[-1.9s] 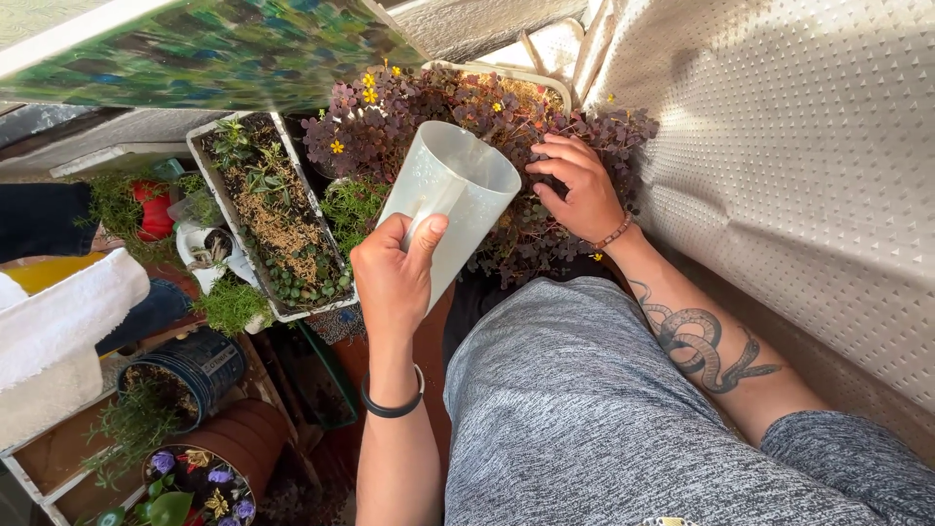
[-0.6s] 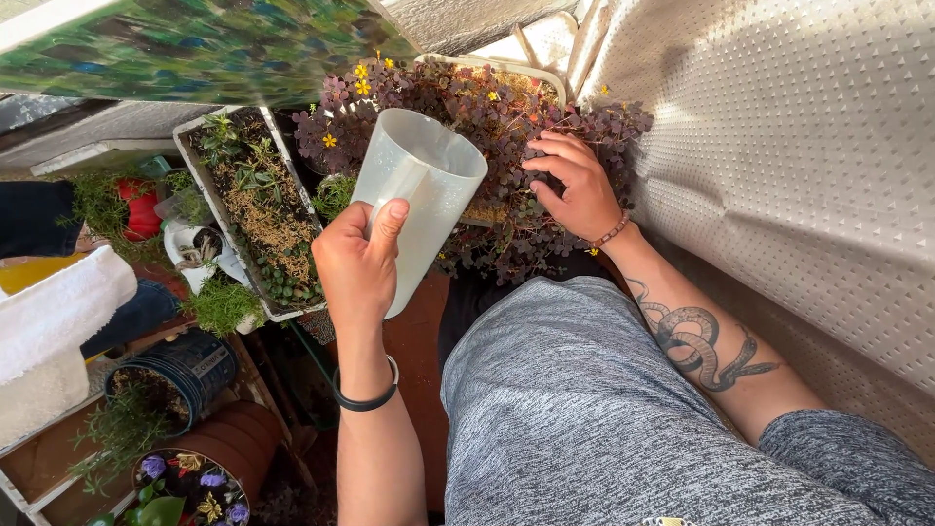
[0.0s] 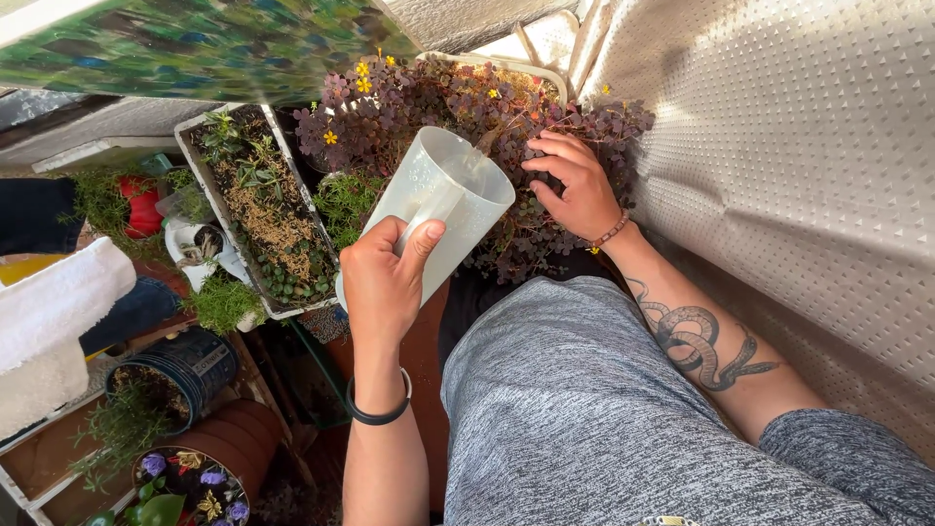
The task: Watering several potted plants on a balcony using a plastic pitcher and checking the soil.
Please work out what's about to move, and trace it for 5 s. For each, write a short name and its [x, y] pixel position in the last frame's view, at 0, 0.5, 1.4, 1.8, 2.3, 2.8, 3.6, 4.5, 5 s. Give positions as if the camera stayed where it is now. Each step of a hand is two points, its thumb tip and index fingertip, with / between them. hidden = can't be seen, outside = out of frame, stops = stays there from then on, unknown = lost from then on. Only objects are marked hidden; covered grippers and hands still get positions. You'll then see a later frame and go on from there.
translucent plastic pitcher: [431, 218] [410, 222] [384, 214] [403, 215] [420, 224] [416, 239] [401, 236] [413, 241] [411, 239]
left hand: [437, 224]/[415, 262] [408, 227]/[393, 267] [375, 215]/[367, 259] [397, 222]/[383, 258] [427, 233]/[406, 271] [424, 245]/[404, 281] [397, 239]/[383, 278] [427, 244]/[402, 280] [425, 240]/[398, 275]
right hand: [534, 180]/[524, 165] [531, 180]/[519, 166] [530, 179]/[518, 168] [533, 180]/[522, 168] [536, 185]/[525, 172] [535, 191]/[524, 179] [531, 200]/[518, 189] [529, 202]/[516, 191] [538, 204]/[526, 195]

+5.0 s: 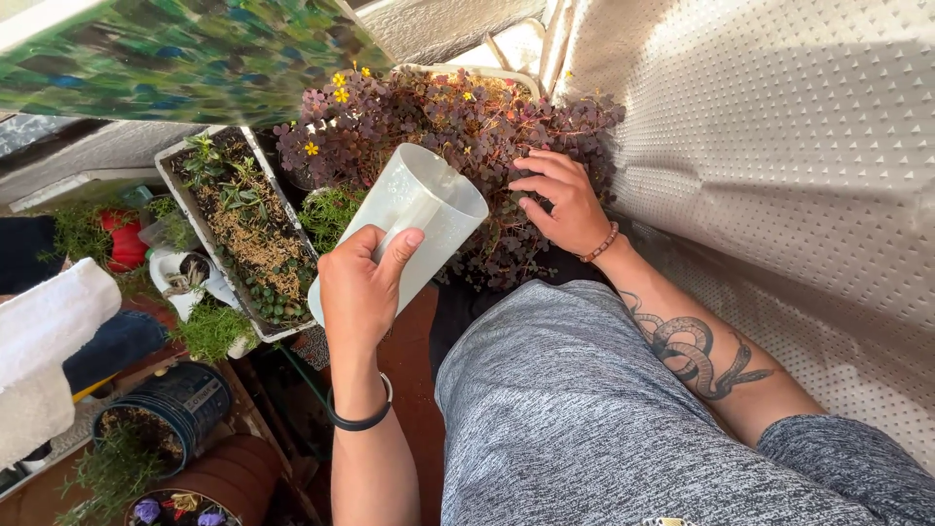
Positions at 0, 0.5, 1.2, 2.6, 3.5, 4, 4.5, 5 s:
translucent plastic pitcher: [402, 234] [387, 218] [416, 225] [428, 241] [431, 223] [417, 232] [372, 232] [361, 254]
left hand: [415, 233]/[391, 272] [389, 224]/[371, 262] [438, 229]/[411, 266] [454, 240]/[425, 273] [456, 220]/[423, 255] [414, 228]/[398, 266] [342, 230]/[355, 270] [339, 262]/[347, 299]
right hand: [524, 196]/[512, 187] [527, 195]/[515, 186] [525, 194]/[513, 185] [532, 208]/[520, 194] [539, 210]/[530, 197] [533, 214]/[522, 203] [517, 219]/[509, 208] [489, 223]/[477, 212]

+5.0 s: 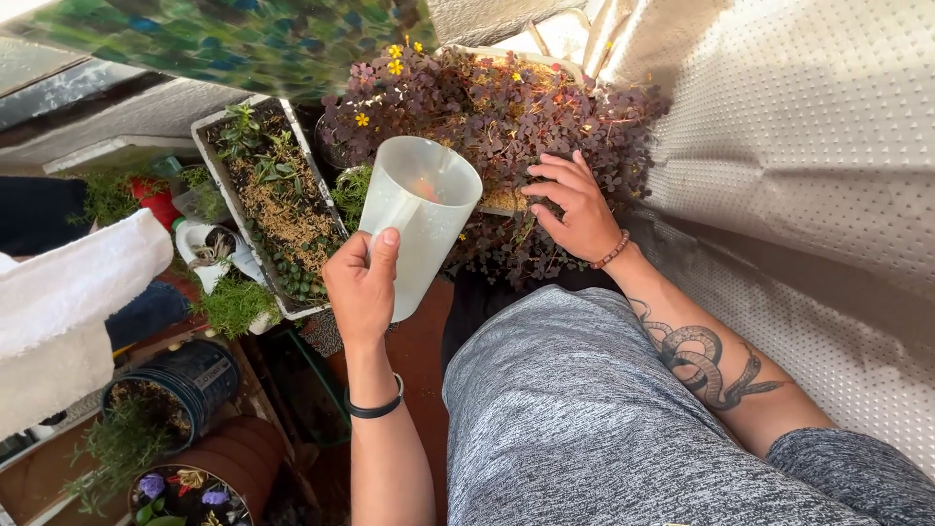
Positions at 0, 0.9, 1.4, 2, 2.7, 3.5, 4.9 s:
translucent plastic pitcher: [412, 224] [388, 225] [380, 222] [378, 225] [362, 247] [386, 248] [421, 270]
left hand: [391, 229]/[395, 269] [399, 205]/[382, 245] [393, 201]/[377, 240] [393, 198]/[376, 239] [414, 236]/[388, 262] [455, 222]/[423, 255] [362, 339]/[402, 351]
right hand: [533, 204]/[523, 192] [524, 208]/[511, 197] [520, 211]/[507, 200] [518, 214]/[507, 203] [481, 218]/[469, 196] [508, 238]/[496, 197] [483, 305]/[476, 253]

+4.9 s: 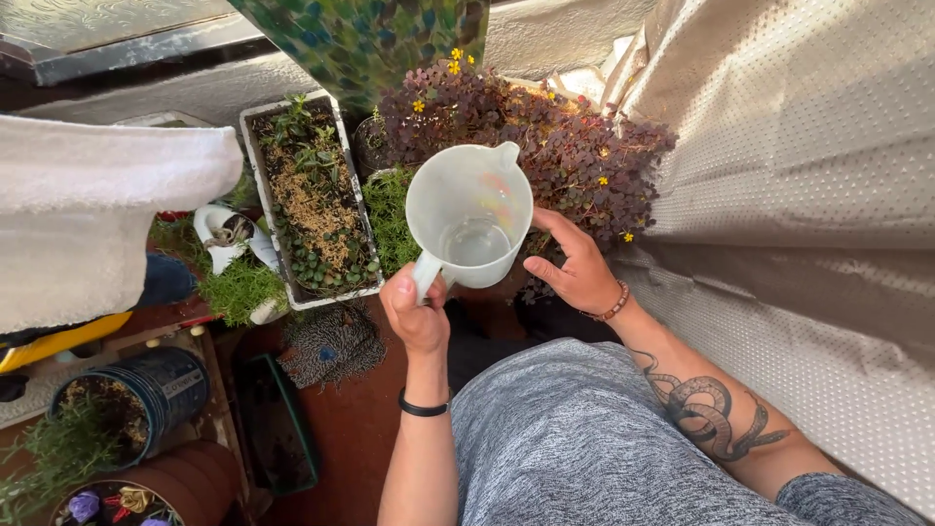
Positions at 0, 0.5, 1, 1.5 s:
translucent plastic pitcher: [469, 216] [409, 319] [409, 413] [466, 481]
left hand: [406, 275]/[437, 299] [364, 409]/[380, 406] [390, 473]/[361, 484] outside
right hand: [524, 255]/[520, 208] [422, 379]/[456, 300] [411, 444]/[450, 393] [466, 507]/[497, 463]

